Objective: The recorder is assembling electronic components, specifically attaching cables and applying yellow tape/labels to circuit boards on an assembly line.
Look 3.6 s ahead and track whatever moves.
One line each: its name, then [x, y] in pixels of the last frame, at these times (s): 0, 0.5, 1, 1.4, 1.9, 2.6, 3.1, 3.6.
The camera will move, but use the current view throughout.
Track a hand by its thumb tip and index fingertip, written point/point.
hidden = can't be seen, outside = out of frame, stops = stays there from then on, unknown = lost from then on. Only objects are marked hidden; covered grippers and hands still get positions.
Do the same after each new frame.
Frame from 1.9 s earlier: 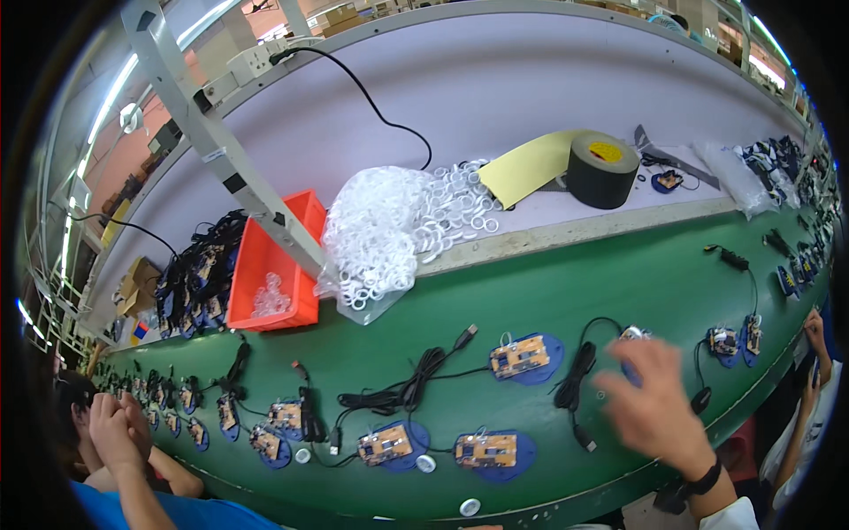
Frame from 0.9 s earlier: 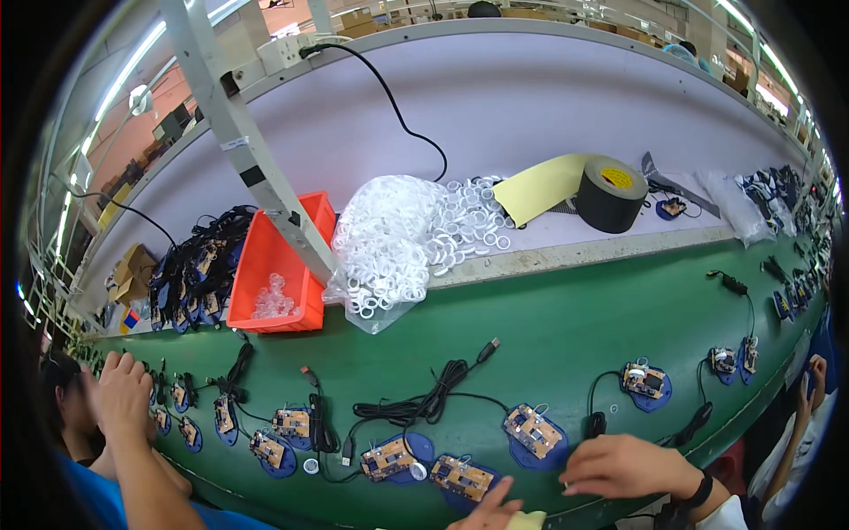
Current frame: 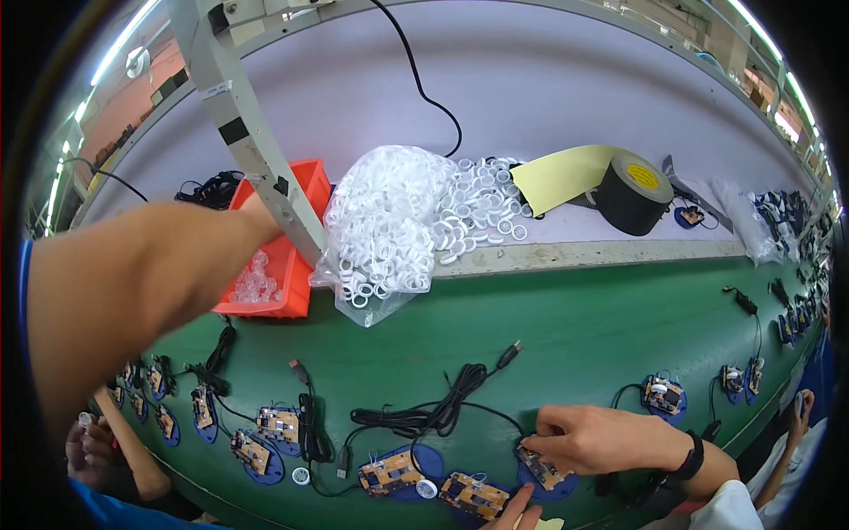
blue mouse base with circuit board and cable: [545, 465] [553, 466] [575, 464] [586, 453] [586, 453] [586, 453] [595, 454] [599, 453]
black tape sheet with yellow backing: [549, 525] [554, 524] [547, 524] [534, 525] [540, 521] outside [609, 511] [610, 505]
white scroll wheel: [560, 435] [573, 436] [585, 436] [596, 436] stops
small black tape strip: hidden hidden hidden hidden hidden [687, 464] [644, 452] [639, 452]
left hand: outside/[532, 508] outside/[538, 507] outside/[532, 507] outside/[495, 509] outside/[481, 487] outside [591, 527]/[590, 506] [594, 521]/[587, 500]
right hand: [549, 463]/[528, 445] [560, 466]/[545, 445] [582, 466]/[578, 432] outside/[554, 489] outside [641, 468]/[644, 464] [600, 474]/[599, 466] [601, 475]/[597, 465]

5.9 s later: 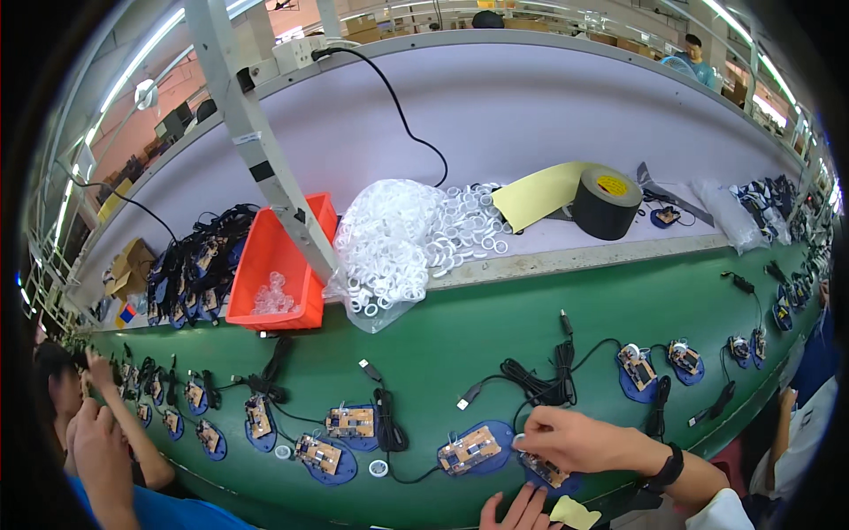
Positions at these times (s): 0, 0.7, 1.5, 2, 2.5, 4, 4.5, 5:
blue mouse base with circuit board and cable: [547, 468] [556, 462] [567, 463] [613, 412] stops
blue mouse base with circuit board and cable: [472, 450] [472, 450] [472, 450] [500, 447] [526, 442] [517, 438] stops
black tape sheet with yellow backing: [573, 513] [569, 513] [574, 511] [588, 517] [571, 497] [513, 516] [534, 516] [496, 510]
white scroll wheel: [520, 441] [553, 447] hidden hidden hidden [613, 393] stops
left hand: [556, 527]/[542, 512] [550, 528]/[535, 514] [558, 524]/[543, 512] [573, 529]/[563, 508] [523, 512]/[508, 496] outside/[560, 509] [519, 526]/[524, 513] [494, 511]/[489, 500]
right hand: [534, 456]/[518, 449] [562, 456]/[542, 442] [569, 460]/[561, 446] [479, 470]/[482, 452] [483, 413]/[503, 410] [552, 495]/[525, 490] outside/[521, 509] [527, 519]/[525, 503]

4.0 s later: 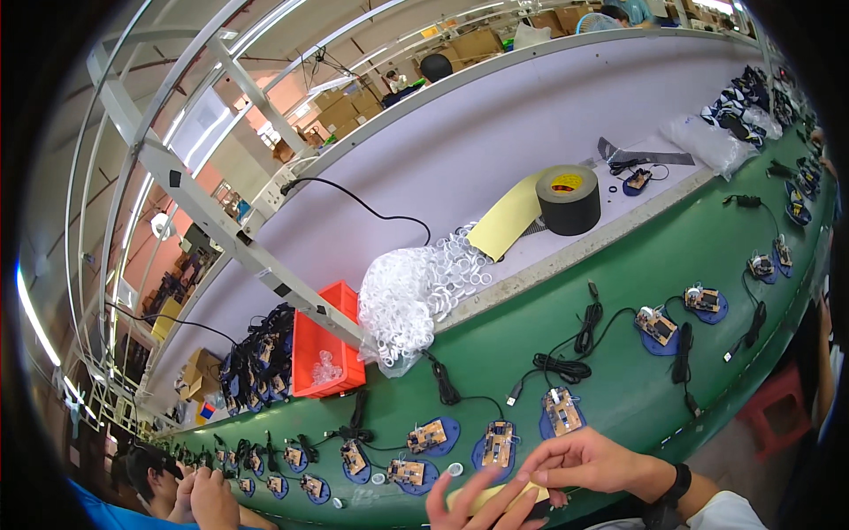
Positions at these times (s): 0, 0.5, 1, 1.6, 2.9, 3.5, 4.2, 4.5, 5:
blue mouse base with circuit board and cable: [562, 415] [562, 415] [562, 415] [562, 415] [562, 415] [562, 415] [593, 395] stops
black tape sheet with yellow backing: [501, 500] [522, 499] [494, 498] [500, 500] [506, 504] [524, 491] [617, 465] stops
small black tape strip: hidden hidden hidden hidden hidden [582, 468] [604, 409] stops
left hand: [533, 520]/[530, 489] [512, 508]/[509, 496] [494, 499]/[487, 490] [505, 499]/[503, 496] [517, 501]/[511, 498] [525, 495]/[520, 490] [612, 465]/[602, 459] [612, 460]/[601, 455] [612, 458]/[601, 453]
right hand: [535, 479]/[514, 478] [524, 513]/[507, 493] [524, 503]/[517, 489] [532, 493]/[523, 475] [537, 504]/[529, 490] [551, 493]/[557, 481] [610, 410]/[600, 401] [609, 414]/[598, 405] [607, 409]/[606, 379]

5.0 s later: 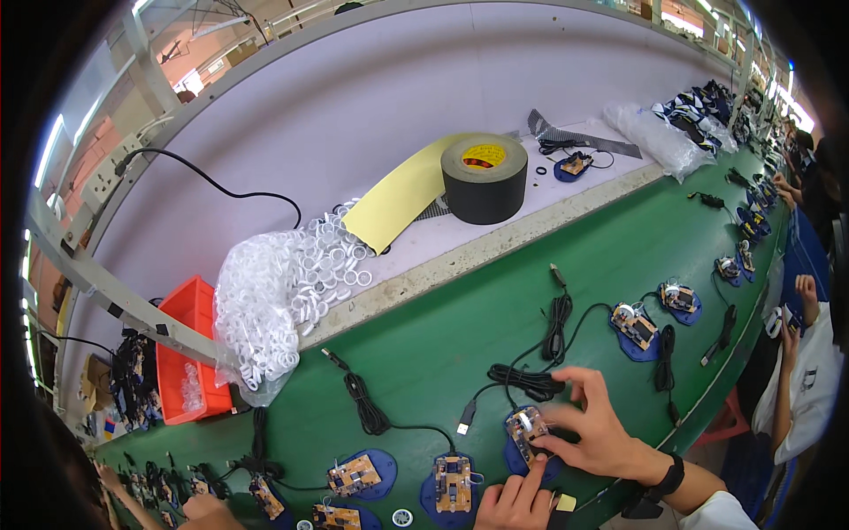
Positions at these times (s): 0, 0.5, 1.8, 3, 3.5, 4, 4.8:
blue mouse base with circuit board and cable: [531, 436] [535, 436] [574, 400] stops
blue mouse base with circuit board and cable: [452, 486] [452, 486] [498, 483] [509, 474] [509, 474] [512, 471] [515, 465]
black tape sheet with yellow backing: [562, 506] [566, 501] outside outside [470, 525] [538, 528] [542, 520]
white scroll wheel: [402, 518] [402, 518] [495, 463] [567, 368] stops
small black tape strip: [539, 444] [542, 444] [582, 402] stops
small black tape strip: hidden hidden hidden hidden outside [518, 475] [520, 472]
left hand: [552, 503]/[538, 499] [555, 496]/[543, 491] outside outside [282, 397]/[274, 399] [540, 527]/[525, 524] [539, 523]/[518, 517]
right hand: [542, 446]/[540, 413] [558, 462]/[553, 401] [501, 474]/[485, 458] outside outside [530, 477]/[522, 469] [528, 484]/[524, 477]

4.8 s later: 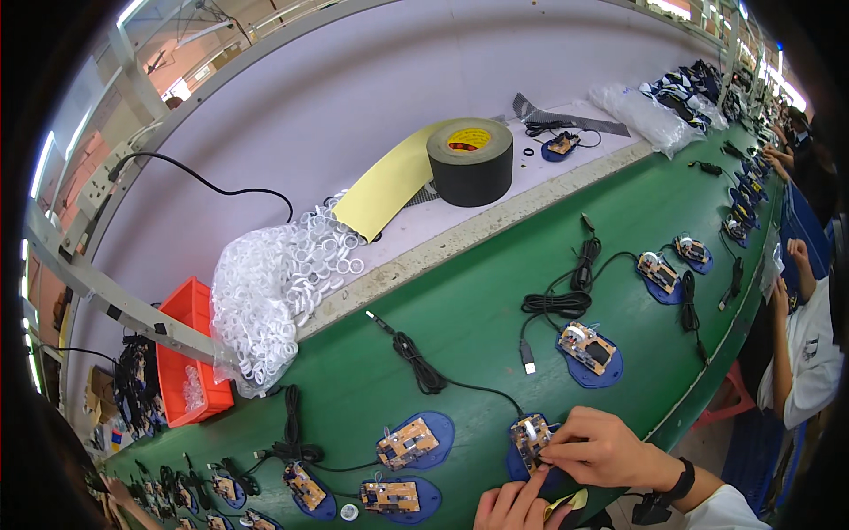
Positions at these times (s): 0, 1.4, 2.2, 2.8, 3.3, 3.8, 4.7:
blue mouse base with circuit board and cable: [535, 447] [583, 364] stops
blue mouse base with circuit board and cable: [411, 443] [433, 437] [488, 497] [509, 464] [512, 460] [516, 458] [521, 455]
black tape sheet with yellow backing: [569, 505] [478, 523] outside [529, 520] [511, 515] [507, 519] [555, 516]
white scroll wheel: [349, 511] [349, 511] [413, 467] [507, 442] [515, 436] [517, 429] [517, 429]
small black tape strip: [541, 454] [589, 370] stops
left hand: [566, 509]/[542, 504] [462, 522]/[446, 522] outside [521, 519]/[505, 513] [499, 511]/[495, 511] [269, 369]/[272, 372] [542, 516]/[532, 507]
right hand: [551, 467]/[545, 459] [442, 456]/[431, 430] [409, 487]/[405, 467] [513, 452]/[498, 438] [517, 463]/[508, 438] [499, 524]/[500, 515] [540, 450]/[541, 439]

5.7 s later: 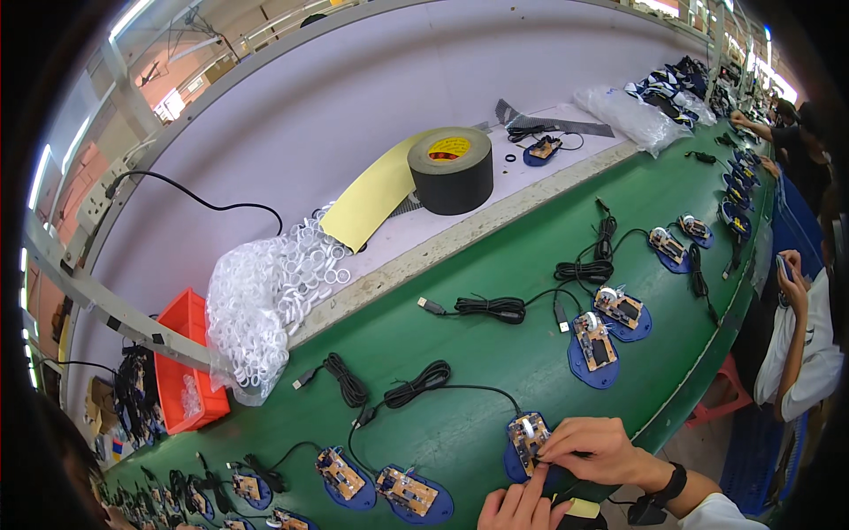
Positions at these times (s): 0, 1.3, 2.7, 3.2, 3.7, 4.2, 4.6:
blue mouse base with circuit board and cable: [532, 445] [552, 388] stops
blue mouse base with circuit board and cable: [410, 493] [410, 493] [447, 490] [459, 484] [463, 474] stops
black tape sheet with yellow backing: [581, 511] [504, 526] outside outside [475, 526] outside [465, 527]
white scroll wheel: outside outside [436, 473] [445, 466] [455, 460] stops
small black tape strip: [539, 453] [557, 394] stops
left hand: [564, 505]/[541, 499] outside/[474, 525] [497, 529]/[476, 522] outside/[465, 525] outside [456, 529]/outside [460, 528]/[445, 523]
right hand: [549, 459]/[545, 454] [523, 461]/[514, 427] [449, 482]/[426, 467] [473, 481]/[454, 463] outside/[443, 529] outside [467, 516]/[458, 506]

